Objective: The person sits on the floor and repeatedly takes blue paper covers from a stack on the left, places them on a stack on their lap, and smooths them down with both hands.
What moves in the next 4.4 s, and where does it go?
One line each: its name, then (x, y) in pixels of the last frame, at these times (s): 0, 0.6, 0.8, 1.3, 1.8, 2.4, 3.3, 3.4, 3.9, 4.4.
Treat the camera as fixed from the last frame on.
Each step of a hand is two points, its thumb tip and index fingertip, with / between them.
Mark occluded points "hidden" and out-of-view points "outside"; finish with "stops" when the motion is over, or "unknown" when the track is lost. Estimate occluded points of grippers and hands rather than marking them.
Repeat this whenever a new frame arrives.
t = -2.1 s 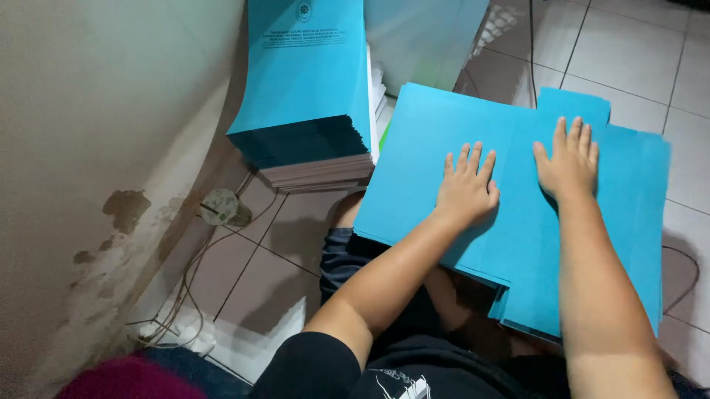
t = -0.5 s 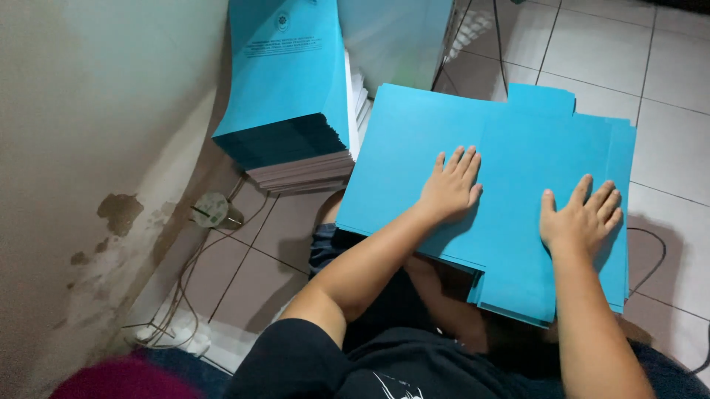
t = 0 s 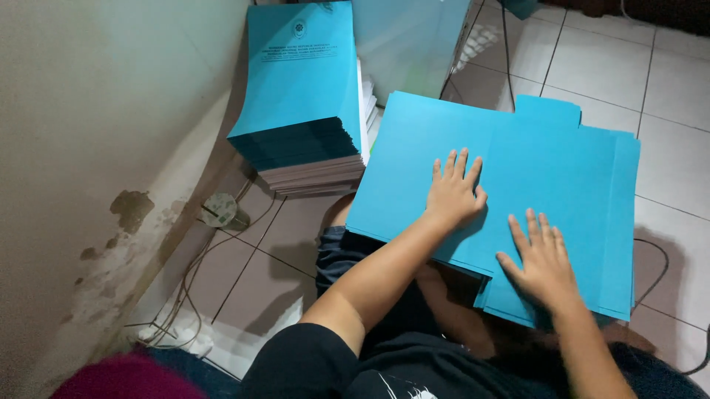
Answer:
left hand: (481, 189)/(479, 158) (480, 188)/(479, 157) (481, 188)/(479, 157) (481, 188)/(478, 158) (480, 189)/(479, 157) (481, 189)/(478, 158) (526, 178)/(538, 151) (538, 160)/(551, 135) (493, 197)/(499, 170) (267, 119)/(263, 98)
right hand: (498, 254)/(511, 216) (544, 206)/(572, 183) (551, 196)/(583, 177) (548, 216)/(587, 199) (503, 153)/(521, 128) (567, 190)/(610, 179) (525, 228)/(558, 194) (524, 229)/(556, 197) (534, 224)/(562, 196) (355, 162)/(345, 120)

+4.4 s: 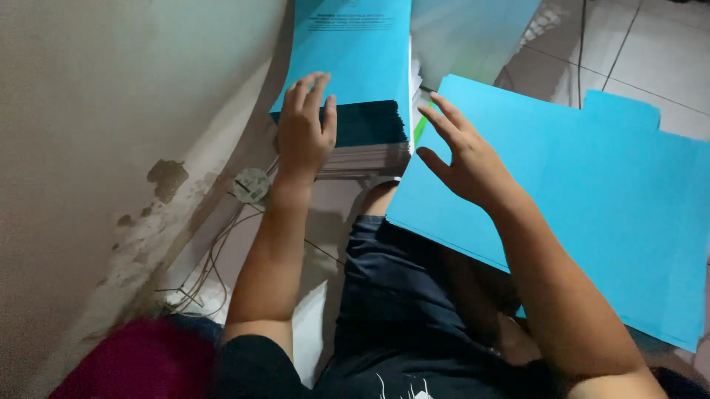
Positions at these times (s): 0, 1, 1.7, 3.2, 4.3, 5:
blue paper folder cover with printed emblem: (347, 47) (352, 52) (352, 57) (612, 213) (603, 212) (597, 212)
left hand: (332, 98)/(330, 74) (287, 93)/(281, 111) (300, 99)/(291, 112) (538, 209)/(552, 183) (535, 208)/(545, 178) (536, 216)/(547, 181)
right hand: (422, 154)/(418, 108) (384, 93)/(386, 95) (381, 100)/(390, 99) (666, 268)/(696, 243) (667, 267)/(695, 243) (664, 261)/(683, 253)

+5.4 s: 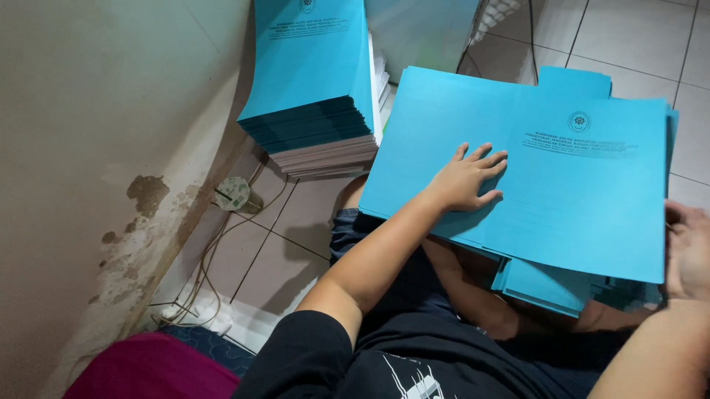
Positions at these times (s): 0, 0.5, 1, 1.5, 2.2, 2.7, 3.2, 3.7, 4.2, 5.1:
blue paper folder cover with printed emblem: (577, 180) (532, 153) (518, 172) (516, 180) (517, 176) (514, 176) (517, 180) (520, 175) stops
left hand: (500, 194)/(508, 161) (484, 179)/(498, 168) (532, 162)/(538, 121) (510, 170)/(520, 147) (517, 168)/(519, 138) (521, 175)/(519, 139) (521, 170)/(519, 137) stops
right hand: (683, 203)/(656, 200) (503, 217)/(515, 182) (485, 210)/(494, 181) (530, 208)/(550, 182) (613, 165)/(643, 144) (615, 183)/(644, 160) (623, 147)/(646, 123) (601, 283)/(626, 220) (629, 263)/(580, 252) (554, 196)/(597, 177)

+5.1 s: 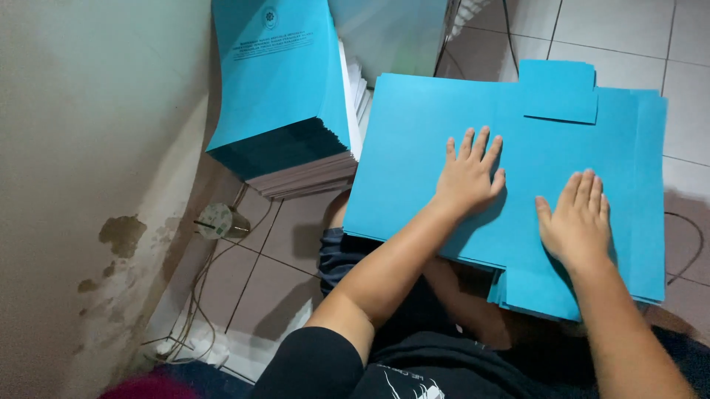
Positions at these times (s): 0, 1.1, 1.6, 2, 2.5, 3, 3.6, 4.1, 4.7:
left hand: (503, 172)/(500, 136) (500, 167)/(494, 131) (502, 168)/(493, 131) (520, 198)/(536, 174) (554, 111)/(551, 80) (483, 187)/(478, 152) stops
right hand: (538, 197)/(582, 173) (535, 92)/(554, 67) (585, 164)/(639, 143) (587, 162)/(638, 142) (583, 160)/(633, 138) (587, 163)/(639, 142) (482, 192)/(482, 159) (506, 143)/(518, 113) (588, 180)/(633, 155)

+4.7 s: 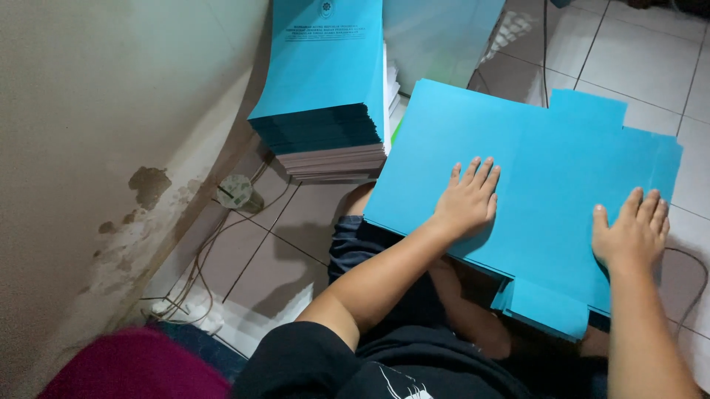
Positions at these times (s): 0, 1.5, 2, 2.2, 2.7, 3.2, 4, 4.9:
right hand: (600, 206)/(644, 189) (599, 205)/(642, 188) (496, 141)/(504, 118) (509, 137)/(525, 115) (588, 209)/(627, 193) (586, 207)/(628, 190) (587, 208)/(629, 191) (507, 143)/(519, 120)

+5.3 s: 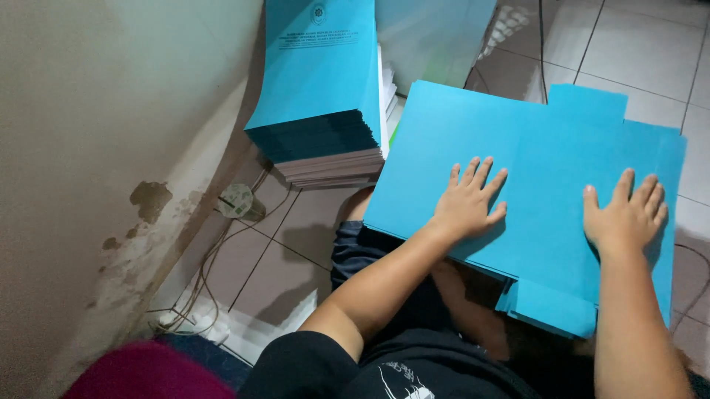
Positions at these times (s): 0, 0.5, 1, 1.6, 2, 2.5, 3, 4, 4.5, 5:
left hand: (505, 205)/(506, 169) (505, 207)/(509, 173) (517, 213)/(529, 186) (526, 167)/(527, 137) (515, 207)/(523, 178) (515, 206)/(523, 178) (520, 173)/(509, 172) (525, 144)/(527, 114) (507, 203)/(507, 170) (503, 200)/(506, 169)
right hand: (590, 188)/(636, 171) (599, 218)/(650, 203) (601, 218)/(651, 202) (602, 219)/(651, 203) (602, 219)/(653, 203) (602, 218)/(653, 202) (601, 222)/(651, 204) (596, 242)/(638, 217) stops

